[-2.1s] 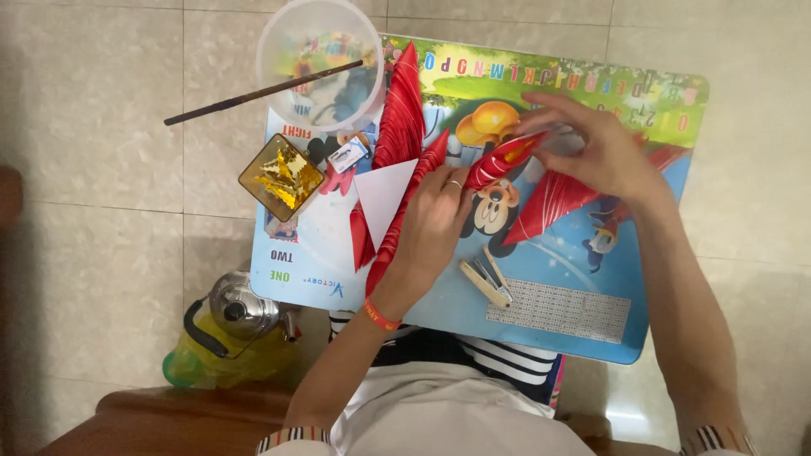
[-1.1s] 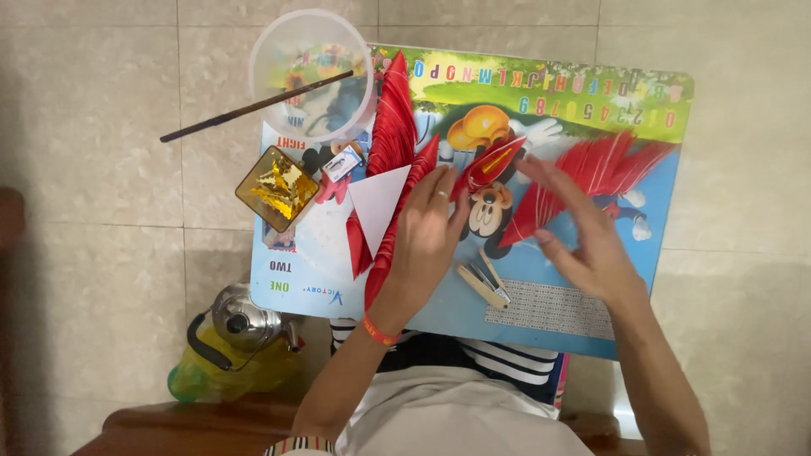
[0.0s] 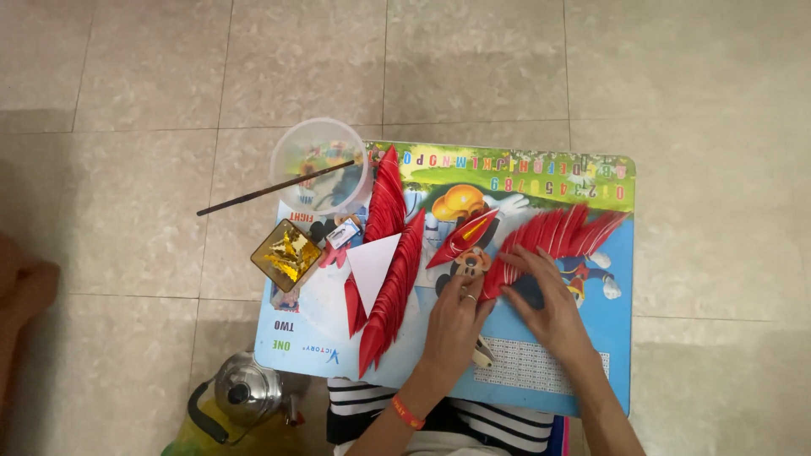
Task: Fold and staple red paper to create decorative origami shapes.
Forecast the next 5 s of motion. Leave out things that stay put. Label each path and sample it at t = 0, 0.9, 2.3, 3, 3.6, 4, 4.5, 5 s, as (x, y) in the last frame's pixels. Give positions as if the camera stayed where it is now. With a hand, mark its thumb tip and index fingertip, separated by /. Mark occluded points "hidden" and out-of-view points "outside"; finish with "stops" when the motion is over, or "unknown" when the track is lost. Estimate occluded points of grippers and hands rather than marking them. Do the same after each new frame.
red folded paper petal: hidden (463, 284) (320, 261) (318, 255) (312, 279) (314, 285) (311, 287) (295, 290)
left hand: (492, 304)/(480, 275) (462, 312)/(457, 280) (318, 289)/(304, 266) (292, 278)/(300, 255) (286, 290)/(307, 271) (288, 294)/(309, 273) (282, 297)/(297, 275) (268, 304)/(275, 277)
right hand: (502, 293)/(517, 244) (505, 292)/(519, 245) (294, 155)/(317, 173) (257, 273)/(305, 256) (288, 293)/(311, 281) (284, 306)/(309, 295) (286, 322)/(341, 287) (302, 312)/(356, 278)

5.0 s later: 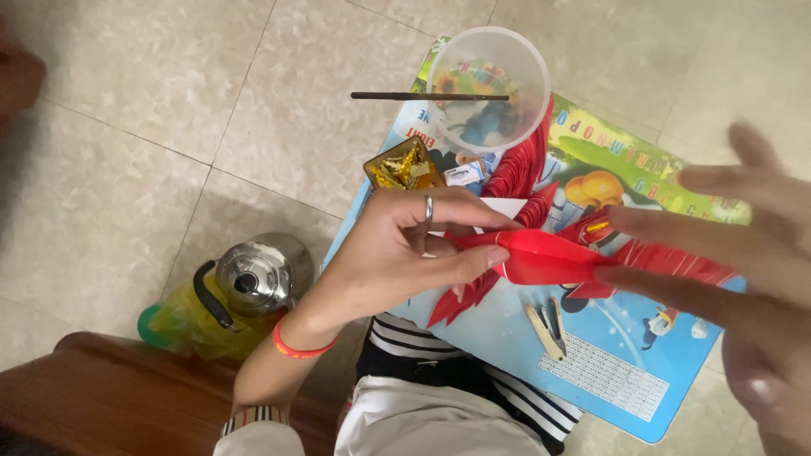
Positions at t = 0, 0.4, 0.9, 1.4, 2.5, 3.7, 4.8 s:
red folded paper petal: (545, 257) (551, 262) (537, 264) (379, 216) (383, 209) (402, 130) (477, 214)
gold foil strip: hidden hidden hidden hidden (436, 169) (447, 157) (442, 163)
left hand: (492, 257)/(507, 226) (502, 263)/(520, 233) (481, 258)/(498, 236) (346, 236)/(350, 218) (355, 233)/(359, 212) (386, 170)/(377, 137) (440, 219)/(423, 152)
right hand: (705, 331)/(604, 269) (701, 348)/(584, 269) (717, 392)/(633, 277) (442, 204)/(429, 167) (452, 168)/(442, 131) (459, 165)/(465, 101) (555, 113)/(484, 81)

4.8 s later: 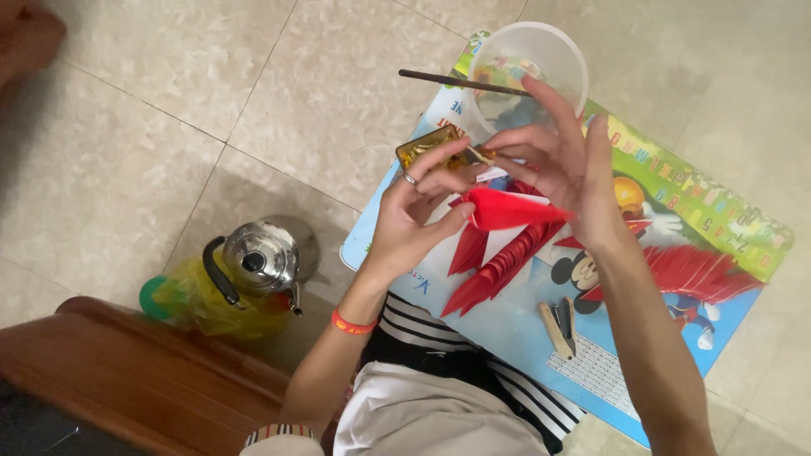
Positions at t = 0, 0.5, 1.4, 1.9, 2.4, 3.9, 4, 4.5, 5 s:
red folded paper petal: (509, 209) (489, 230) (474, 200) (488, 204) (534, 218) (596, 278) (593, 276) (600, 275) (601, 283)
gold foil strip: (480, 156) (493, 149) (517, 138) (519, 185) (521, 228) (621, 260) (619, 259) (609, 261) hidden
left hand: (471, 211)/(462, 143) (468, 228)/(490, 165) (450, 199)/(459, 145) (465, 220)/(483, 180) (484, 246)/(509, 231) (581, 306)/(587, 277) (580, 305)/(589, 279) (596, 307)/(608, 280) (604, 275)/(619, 241)
right hand: (605, 112)/(527, 80) (601, 118)/(518, 76) (613, 108)/(586, 60) (523, 209)/(543, 132) (524, 247)/(556, 198) (621, 275)/(652, 254) (618, 275)/(655, 251) (607, 278)/(645, 252) (592, 284)/(630, 250)

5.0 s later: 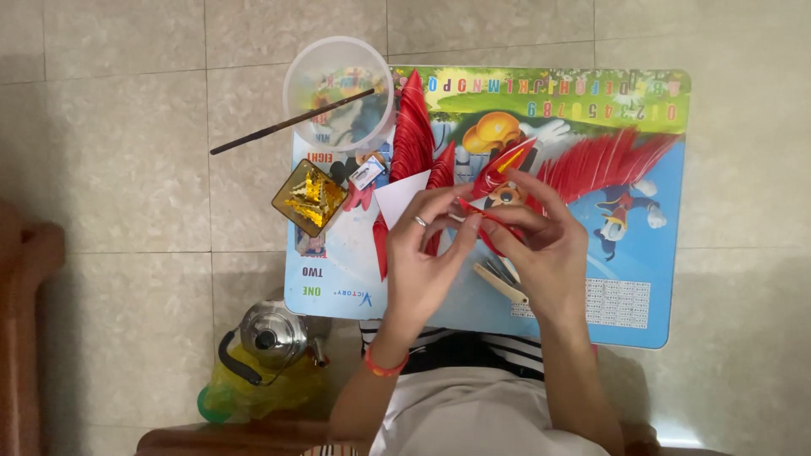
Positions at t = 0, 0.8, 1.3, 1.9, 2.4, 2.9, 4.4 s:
red folded paper petal: (488, 224) (513, 214) (504, 209) (500, 210) (499, 212) (498, 213) (492, 215)
left hand: (476, 220)/(470, 184) (471, 221)/(473, 197) (462, 209)/(467, 194) (457, 211)/(462, 196) (465, 220)/(469, 200) (463, 216)/(466, 201) (459, 219)/(472, 191)
right hand: (489, 227)/(511, 175) (496, 221)/(503, 154) (504, 219)/(500, 162) (499, 222)/(491, 173) (497, 226)/(485, 179) (494, 224)/(484, 178) (505, 217)/(489, 182)

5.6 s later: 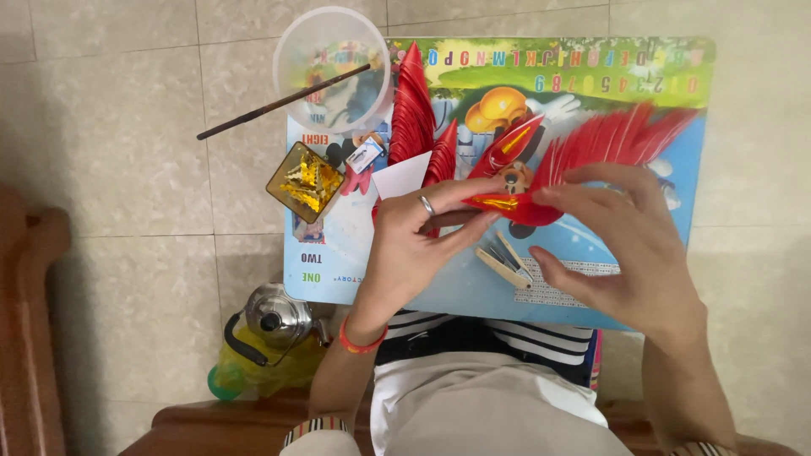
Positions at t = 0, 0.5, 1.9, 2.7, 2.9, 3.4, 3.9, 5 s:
red folded paper petal: (517, 208) (523, 211) (571, 229) (577, 223) (589, 216) (603, 114) (551, 106) (512, 116)
gold foil strip: (501, 203) (507, 205) hidden hidden hidden hidden (550, 97) (511, 102)
left hand: (491, 219)/(495, 178) (508, 224)/(513, 186) (497, 189)/(494, 162) (500, 194)/(490, 163) (497, 192)/(489, 163) (502, 187)/(489, 157) (511, 184)/(490, 158) (514, 186)/(482, 144)
right hand: (532, 260)/(542, 196) (537, 271)/(559, 183) (579, 247)/(605, 172) (583, 235)/(612, 171) (597, 226)/(629, 161) (595, 137)/(639, 85) (540, 126)/(580, 82) (511, 160)/(537, 100)

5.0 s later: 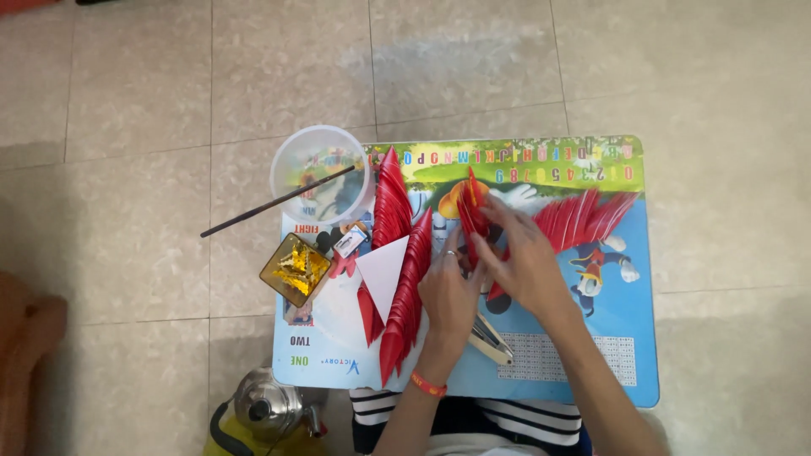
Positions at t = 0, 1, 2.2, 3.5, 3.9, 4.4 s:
red folded paper petal: hidden hidden hidden hidden (587, 200) (605, 203)
left hand: (487, 259)/(456, 224) (530, 277)/(521, 244) (573, 244)/(587, 222) (572, 239)/(582, 217) stops
right hand: (477, 240)/(493, 191) (605, 239)/(624, 208) (594, 237)/(615, 204) (604, 203)/(643, 167) (594, 199)/(630, 170) (621, 197)/(663, 173)

